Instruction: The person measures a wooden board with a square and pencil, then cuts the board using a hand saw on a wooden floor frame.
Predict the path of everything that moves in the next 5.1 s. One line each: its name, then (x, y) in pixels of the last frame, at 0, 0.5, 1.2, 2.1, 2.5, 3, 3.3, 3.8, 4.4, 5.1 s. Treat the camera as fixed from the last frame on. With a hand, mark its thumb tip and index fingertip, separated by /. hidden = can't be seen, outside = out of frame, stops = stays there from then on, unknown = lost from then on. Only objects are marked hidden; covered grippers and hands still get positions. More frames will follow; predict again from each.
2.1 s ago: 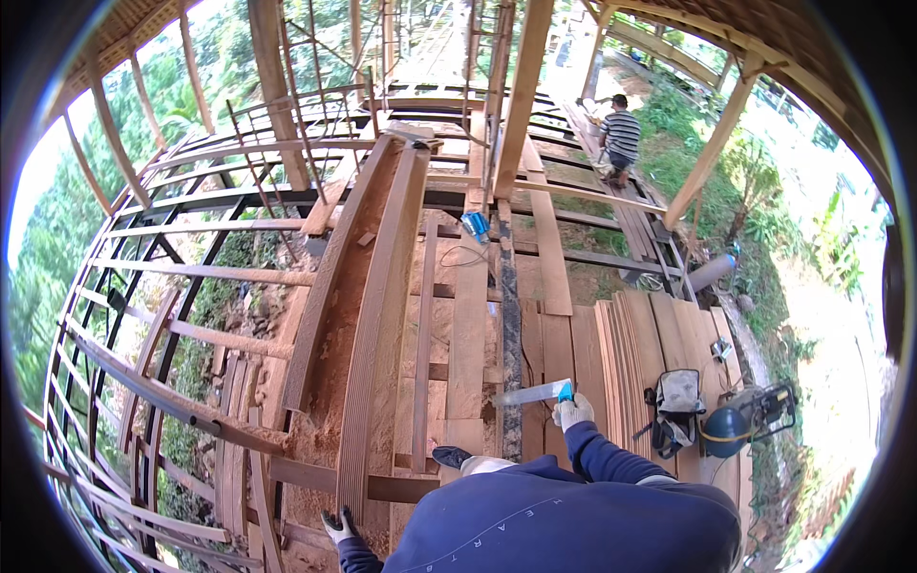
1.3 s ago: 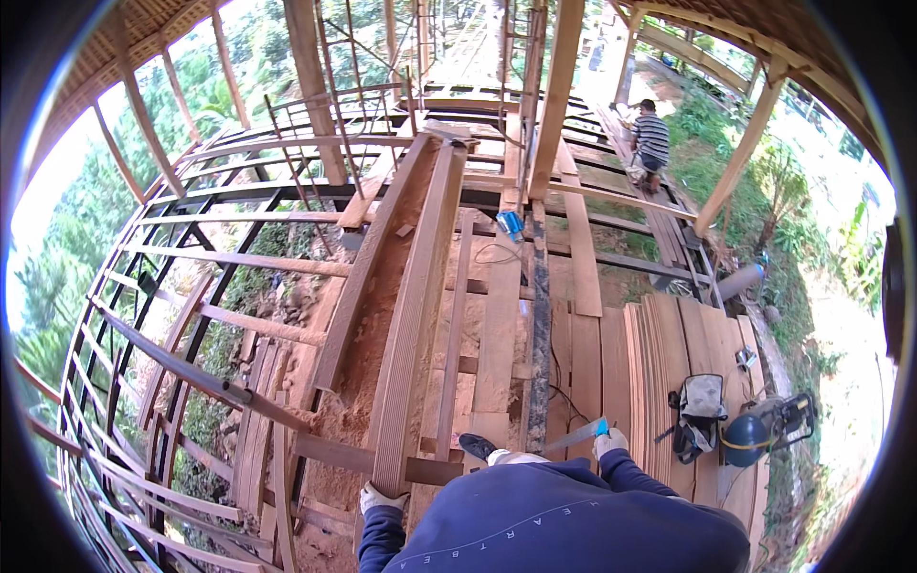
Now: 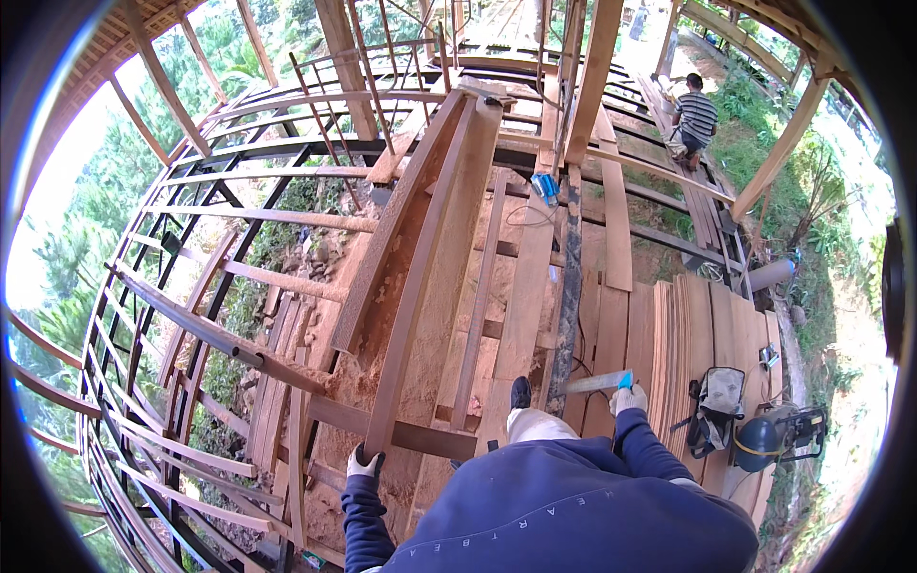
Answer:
long grooved wooden board: (430, 265) (440, 250) (441, 219) (433, 238) (447, 264) (419, 276) (426, 279) (431, 307) (395, 304) (395, 304)
try square with teal handle: (608, 381) (614, 341) (649, 352) (645, 272) (644, 230) (616, 211) (629, 220) (605, 175) (509, 197) hidden
left hand: (380, 454)/(366, 442) (407, 393)/(376, 381) (440, 268)/(407, 257) (453, 221)/(431, 221) (470, 225)/(451, 229) (428, 237)/(413, 246) (437, 238)/(421, 247) (476, 208)/(448, 210) (535, 331)/(536, 347) (582, 411)/(583, 411)
right hand: (623, 388)/(621, 390) (633, 339)/(630, 343) (660, 355)/(659, 355) (648, 272)/(646, 276) (651, 229)/(650, 230) (628, 209)/(630, 212) (639, 214)/(643, 222) (604, 178)/(606, 180) (514, 189)/(512, 190) (499, 276)/(494, 274)

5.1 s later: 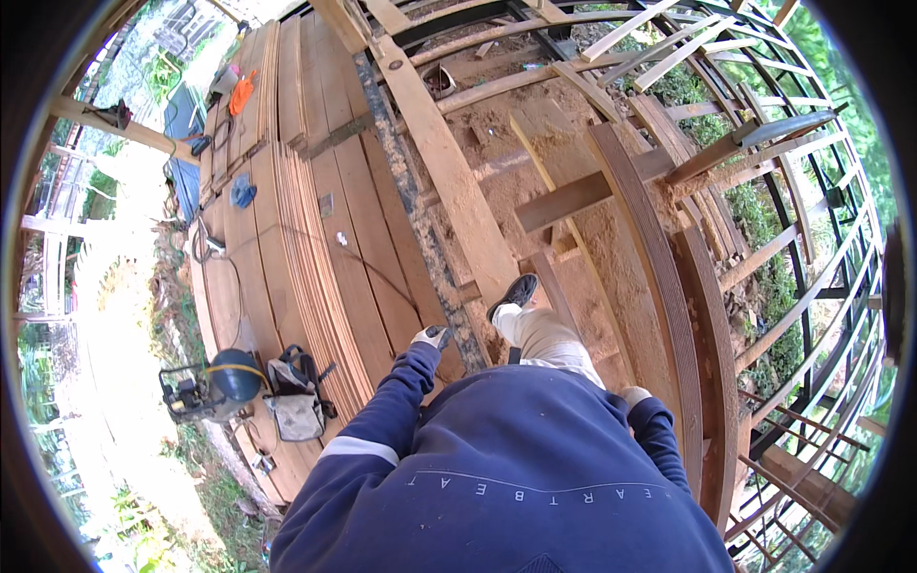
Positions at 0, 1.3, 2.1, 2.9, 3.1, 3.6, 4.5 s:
long grooved wooden board: (671, 308) (646, 347) (656, 320) stops
try square with teal handle: hidden (491, 381) (588, 167) (576, 176) (576, 179) (576, 171) (578, 168)
dark green pencil: hidden hidden (633, 157) (619, 158) (615, 156) stops
left hand: (445, 331)/(444, 332) (573, 161)/(578, 168) (544, 171)/(546, 178) (537, 189)/(540, 197) (534, 191)/(538, 199) (545, 182)/(549, 190) (552, 177)/(550, 187)
right hand: (611, 403)/(615, 403) (486, 409)/(487, 405) (614, 175)/(619, 165) (603, 174)/(610, 151) (603, 171)/(607, 155) stops

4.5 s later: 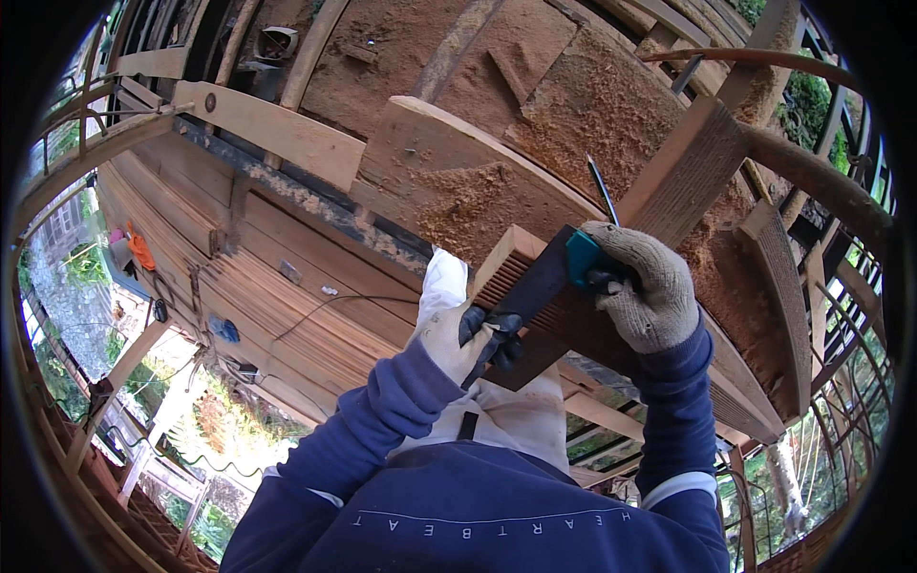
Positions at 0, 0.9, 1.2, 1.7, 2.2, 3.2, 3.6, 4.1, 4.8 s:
try square with teal handle: (545, 278) (538, 259) (535, 263) (541, 270) (543, 271) (574, 242) (582, 230) (570, 230) (550, 270)
dark green pencil: (603, 195) (608, 183) (605, 185) (606, 192) (608, 193) (677, 318) (612, 315) (670, 239) (637, 291)
left hand: (505, 328)/(510, 326) (510, 293)/(513, 302) (507, 300)/(508, 306) (508, 306)/(513, 319) (511, 304)/(516, 315) (550, 273)/(544, 279) (560, 260)/(558, 264) (543, 263)/(544, 269) (513, 313)/(519, 313)
right hand: (604, 290)/(593, 235) (613, 281)/(594, 226) (607, 284)/(597, 232) (613, 292)/(599, 239) (610, 291)/(602, 236) (688, 333)/(680, 270) (658, 334)/(633, 296) (681, 257)/(668, 221) (650, 304)/(631, 277)

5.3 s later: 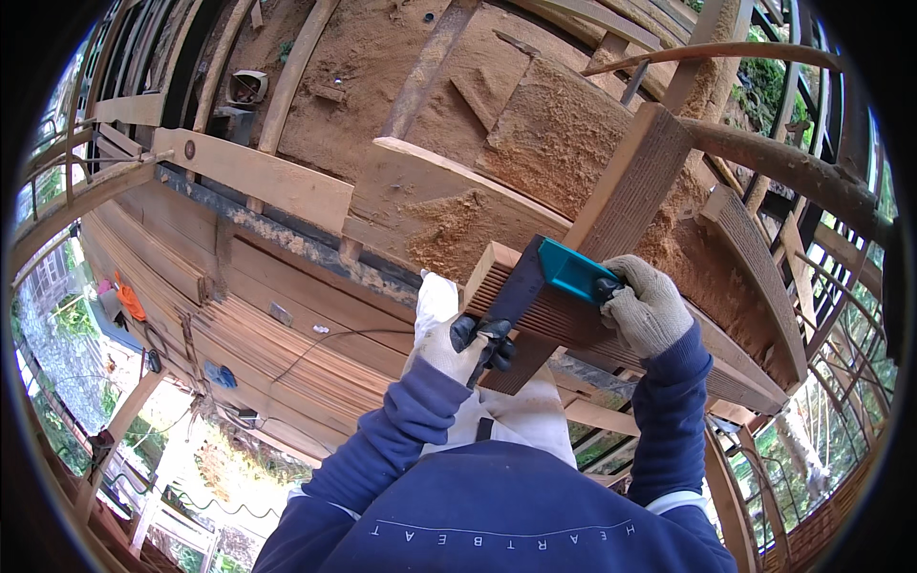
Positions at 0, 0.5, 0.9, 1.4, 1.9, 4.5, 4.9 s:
try square with teal handle: (524, 279) (532, 273) (558, 251) (558, 241) (536, 246) (520, 272) (520, 273)
left hand: (491, 332)/(503, 328) (507, 322)/(515, 317) (526, 300)/(507, 290) (530, 290)/(530, 295) (517, 291)/(518, 290) (494, 310)/(505, 310) (501, 309)/(500, 316)
right hand: (618, 294)/(599, 277) (618, 288)/(603, 270) (630, 268)/(614, 251) (633, 258)/(622, 246) (615, 271)/(600, 256) (614, 296)/(601, 264) (616, 294)/(601, 267)

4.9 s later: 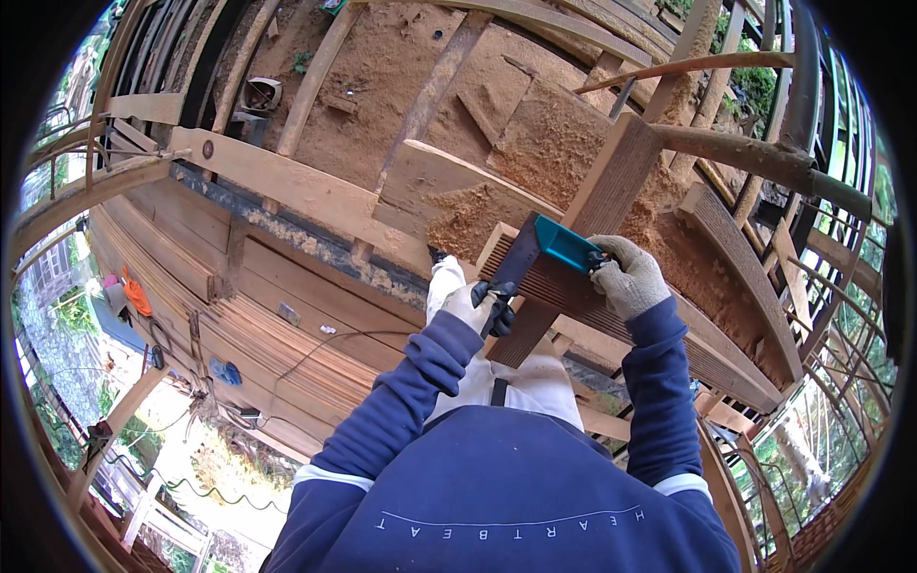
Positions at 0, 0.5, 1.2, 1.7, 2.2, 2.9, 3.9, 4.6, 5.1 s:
try square with teal handle: (521, 254) (523, 255) (523, 255) (523, 241) (523, 239) (549, 218) (551, 214) (525, 251) (521, 255)
dark green pencil: (598, 259) (600, 260) (607, 261) (647, 280) (650, 275) (525, 264) (521, 257) (551, 211) (595, 251)
left hand: (505, 286)/(505, 294) (505, 289)/(510, 297) (506, 284)/(506, 294) (511, 273)/(510, 285) (510, 267)/(510, 284) (507, 275)/(517, 289) (512, 274)/(519, 293) (508, 270)/(516, 289) (505, 284)/(505, 290)
right hand: (602, 269)/(590, 248) (603, 272)/(592, 251) (610, 272)/(603, 237) (643, 299)/(632, 273) (630, 296)/(615, 280) (525, 281)/(508, 266) (521, 272)/(509, 258) (543, 226)/(532, 213) (585, 258)/(571, 223)

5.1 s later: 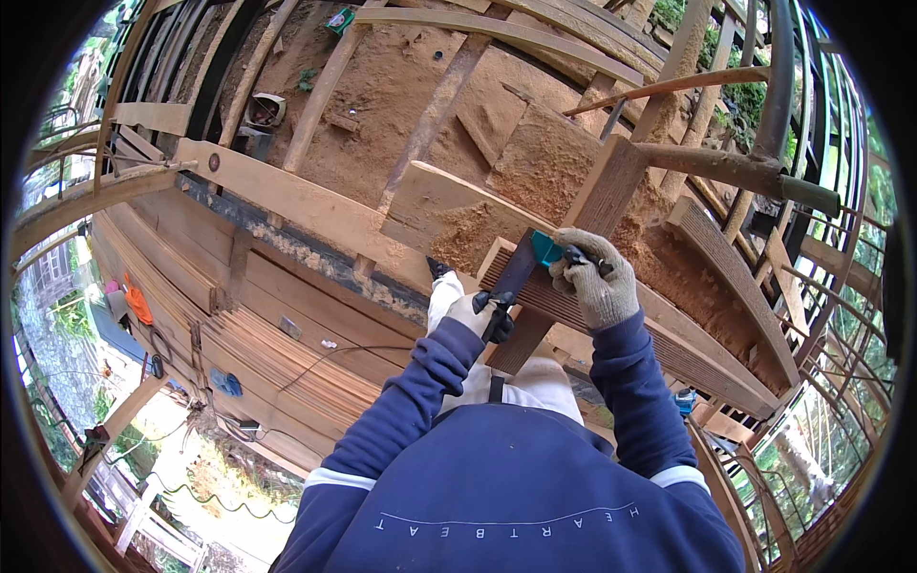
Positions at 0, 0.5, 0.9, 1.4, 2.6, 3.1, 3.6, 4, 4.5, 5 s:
long grooved wooden board: (679, 352) (679, 352) (679, 352) (679, 352) (679, 352) (679, 352) (694, 409) (687, 389) stops
try square with teal handle: (519, 266) (522, 264) (530, 261) (531, 265) (563, 396) (507, 408) (522, 420) (532, 431) (543, 424) (592, 389)
dark green pencil: (586, 261) (535, 304) (517, 316) (499, 324) hidden hidden hidden hidden hidden hidden
left hand: (504, 294)/(504, 301) (492, 306)/(498, 308) (500, 306)/(500, 311) (506, 304)/(502, 304) (370, 78)/(384, 79) (459, 255)/(482, 184) (478, 254)/(500, 200) (506, 241)/(512, 218) (517, 219)/(514, 220) (471, 215)/(473, 231)
right hand: (577, 267)/(564, 236) (534, 303)/(525, 266) (524, 310)/(510, 271) (502, 331)/(492, 290) (612, 432)/(613, 406) (519, 447)/(531, 421) (502, 467)/(507, 460) (511, 480)/(519, 468) (521, 480)/(523, 472) (558, 453)/(595, 426)

